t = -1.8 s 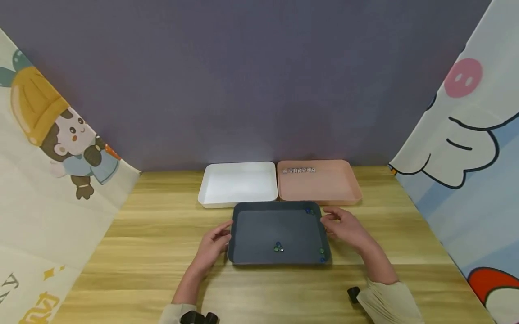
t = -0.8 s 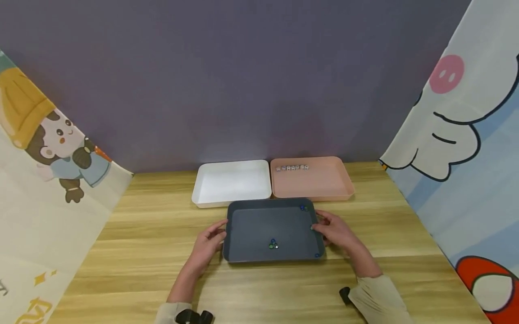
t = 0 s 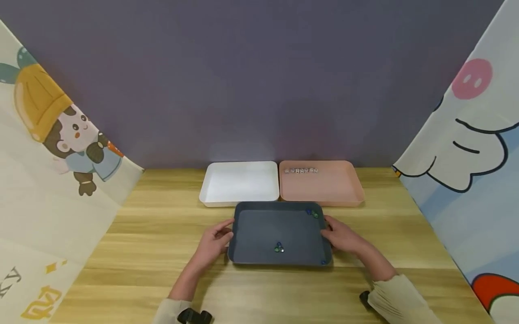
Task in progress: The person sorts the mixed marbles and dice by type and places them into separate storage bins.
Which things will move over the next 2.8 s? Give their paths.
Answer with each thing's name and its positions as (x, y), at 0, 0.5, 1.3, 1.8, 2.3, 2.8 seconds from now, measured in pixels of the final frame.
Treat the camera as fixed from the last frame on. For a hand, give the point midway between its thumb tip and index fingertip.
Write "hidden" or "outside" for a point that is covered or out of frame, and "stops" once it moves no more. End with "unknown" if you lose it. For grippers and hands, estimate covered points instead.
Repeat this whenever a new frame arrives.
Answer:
dark blue marble: (309, 212) (309, 212) (310, 212) (302, 206) (295, 200) (286, 194)
left hand: (234, 227) (272, 208) (313, 214) (305, 216) (298, 214) (292, 198)

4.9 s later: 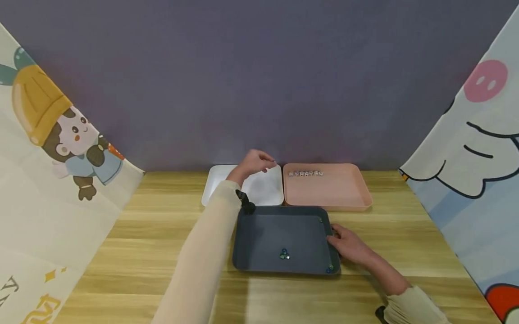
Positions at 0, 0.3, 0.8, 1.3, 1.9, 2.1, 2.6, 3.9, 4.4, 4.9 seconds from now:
green glass marble: (319, 221) (319, 221) (319, 221) (319, 221) (319, 221) (319, 221) (317, 220) (285, 203) (272, 196) (262, 179)
left hand: (278, 164) (278, 163) (277, 169) (280, 173) (291, 179) (305, 195) (316, 226) (293, 207) (280, 202) (271, 182)

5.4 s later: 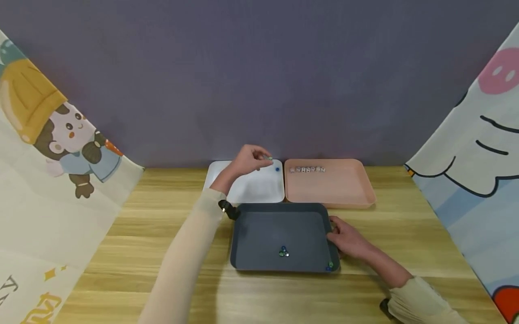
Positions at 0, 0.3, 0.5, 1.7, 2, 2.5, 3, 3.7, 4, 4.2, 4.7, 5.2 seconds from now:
green glass marble: (270, 158) (269, 157) (273, 160) (293, 168) (302, 172) (302, 172) (302, 172) (302, 172) hidden hidden hidden hidden
teal glass marble: (283, 248) (283, 248) (283, 248) (283, 248) (283, 248) (283, 248) (283, 248) (292, 242) (296, 233) (292, 222) (284, 198) (277, 189)
left hand: (273, 161) (273, 159) (275, 162) (283, 168) (284, 165) (314, 196) (301, 234) (295, 245) (299, 238) (297, 226) (291, 203) (282, 194)
right hand: (329, 228) (329, 228) (330, 228) (334, 222) stops

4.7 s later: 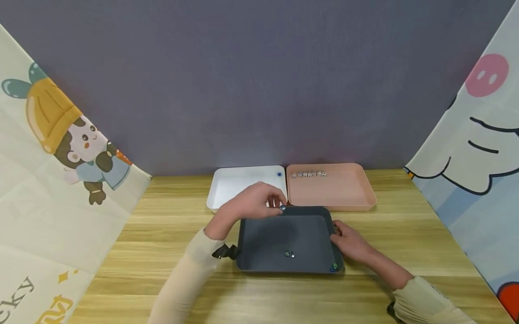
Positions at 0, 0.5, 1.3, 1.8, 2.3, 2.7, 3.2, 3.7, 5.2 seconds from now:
teal glass marble: (282, 207) (274, 199) (272, 193) (275, 171) (273, 161) (273, 170) (277, 174) (281, 184) hidden
left hand: (287, 212) (277, 203) (276, 197) (278, 173) (277, 164) (278, 173) (282, 175) (282, 177) (294, 265)

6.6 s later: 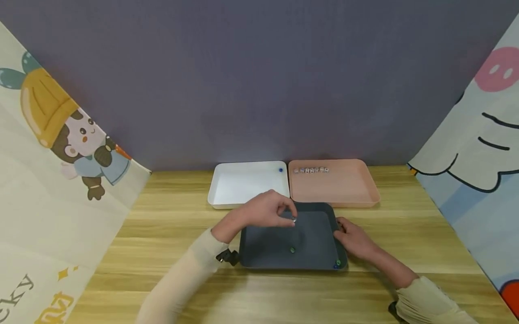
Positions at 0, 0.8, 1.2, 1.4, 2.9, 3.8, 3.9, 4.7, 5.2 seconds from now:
clear marble with white swirl: (294, 221) (280, 193) (280, 195) (281, 193) (276, 152) (280, 166) (281, 167) hidden hidden
left hand: (298, 224) (284, 198) (285, 198) (285, 197) (281, 153) (284, 168) (284, 169) (288, 166) (301, 187)

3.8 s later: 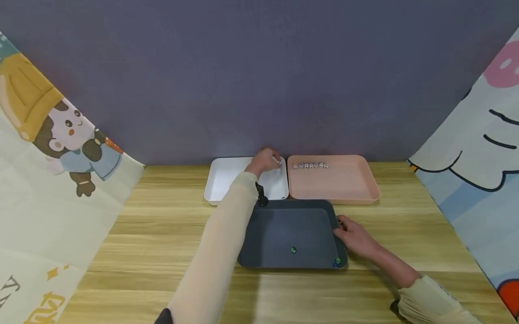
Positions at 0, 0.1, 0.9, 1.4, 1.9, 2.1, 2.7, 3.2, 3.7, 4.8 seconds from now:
green glass marble: (294, 250) (294, 250) (294, 250) (294, 250) (294, 250) (294, 250) (295, 247) (295, 244) (306, 232) (292, 198)
left hand: (283, 164) (283, 165) (287, 162) (301, 185) (301, 234) (300, 243) (298, 253) (299, 251) (311, 237) (297, 203)

